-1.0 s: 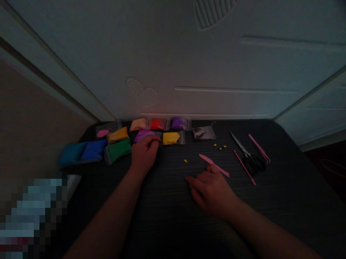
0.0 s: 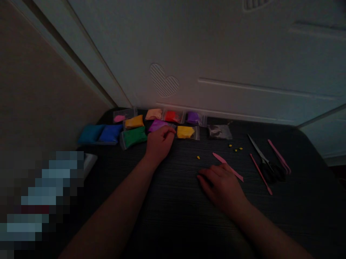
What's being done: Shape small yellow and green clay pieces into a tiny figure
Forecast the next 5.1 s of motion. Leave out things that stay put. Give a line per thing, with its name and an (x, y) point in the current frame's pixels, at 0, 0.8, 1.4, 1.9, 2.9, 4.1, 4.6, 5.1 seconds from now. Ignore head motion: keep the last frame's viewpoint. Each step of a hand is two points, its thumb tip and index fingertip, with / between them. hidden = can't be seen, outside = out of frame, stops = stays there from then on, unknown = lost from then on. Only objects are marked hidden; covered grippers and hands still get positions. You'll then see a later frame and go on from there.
right hand: (201, 178)/(199, 175) (203, 184)/(198, 174) (200, 187)/(194, 177) (200, 187)/(194, 176) (199, 190)/(193, 179) (199, 188)/(194, 176) (199, 186)/(193, 175) (201, 183)/(196, 171)

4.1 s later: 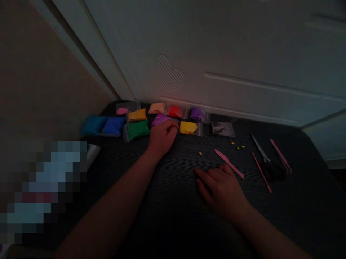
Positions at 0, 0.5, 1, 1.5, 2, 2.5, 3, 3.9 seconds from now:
right hand: (201, 183)/(196, 170) (201, 181)/(195, 170) (203, 178)/(198, 166) (203, 177)/(198, 166) (205, 175)/(200, 164) (203, 177)/(199, 166) (200, 180)/(195, 169) (201, 181)/(195, 169)

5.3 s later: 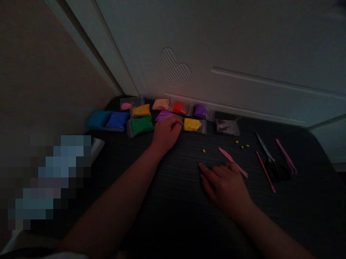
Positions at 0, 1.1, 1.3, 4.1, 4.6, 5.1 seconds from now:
right hand: (207, 177)/(202, 164) (208, 174)/(205, 162) (206, 175)/(201, 164) (217, 167)/(212, 166) stops

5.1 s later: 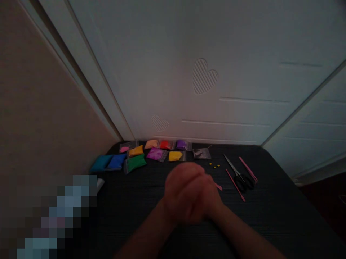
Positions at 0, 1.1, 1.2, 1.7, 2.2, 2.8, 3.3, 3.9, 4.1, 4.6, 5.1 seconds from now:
small green clay piece: hidden hidden hidden hidden hidden (186, 184) (186, 185) (192, 180) (195, 179) (201, 174) hidden
left hand: (201, 189)/(207, 179) (179, 164)/(181, 165) (179, 164)/(181, 165) (179, 164)/(182, 164) (179, 164)/(182, 164) (179, 164)/(182, 165) (179, 164)/(182, 165) (179, 164)/(182, 165) (179, 164)/(182, 165) (185, 159)/(186, 156) (192, 181)/(186, 169)
right hand: (192, 186)/(190, 188) (191, 192)/(186, 186) (191, 192)/(186, 186) (191, 193)/(186, 187) (190, 195)/(187, 188) (189, 191)/(187, 186) (189, 190)/(187, 187) (189, 187)/(187, 186) (188, 187)/(187, 186) (202, 172)/(200, 171) (213, 169)/(210, 167)

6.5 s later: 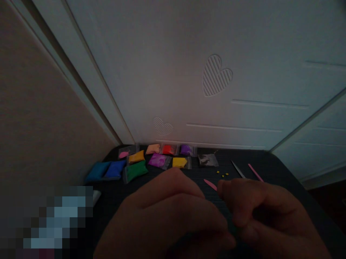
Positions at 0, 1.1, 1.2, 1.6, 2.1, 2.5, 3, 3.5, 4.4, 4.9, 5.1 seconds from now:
small green clay piece: (234, 229) (231, 236) (232, 238) (236, 246) (237, 249) (234, 246) (231, 244) (236, 243) (244, 241) (247, 241) (246, 246)
left hand: (209, 237)/(228, 231) (214, 234)/(231, 229) (219, 241)/(231, 233) (230, 257)/(234, 243) outside/(235, 247) (228, 254)/(228, 239) (224, 249)/(228, 236) (225, 250)/(229, 240) outside/(242, 251) unknown
right hand: (236, 235)/(238, 224) (231, 244)/(231, 237) (235, 247)/(232, 240) outside/(245, 258) (243, 253)/(244, 252) outside/(239, 256) outside/(235, 254) outside outside/(241, 224) (249, 253)/(240, 233) outside/(245, 236)

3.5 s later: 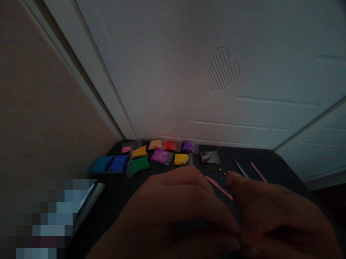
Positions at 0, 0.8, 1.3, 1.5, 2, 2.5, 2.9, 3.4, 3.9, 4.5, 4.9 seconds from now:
small green clay piece: (244, 237) (253, 236) (256, 236) (254, 241) (250, 237) (240, 212) (235, 204) (241, 210) (238, 204) (233, 192) (228, 192)
left hand: (232, 244)/(237, 234) (226, 258)/(251, 245) unknown
right hand: (248, 256)/(244, 254) (259, 257)/(250, 219) (257, 248)/(247, 228) (261, 254)/(253, 231) (252, 245)/(253, 234) (246, 215)/(244, 215) (234, 210)/(240, 212) (241, 215)/(246, 218) (240, 207)/(242, 207) (235, 198)/(236, 189) (235, 200)/(231, 189)

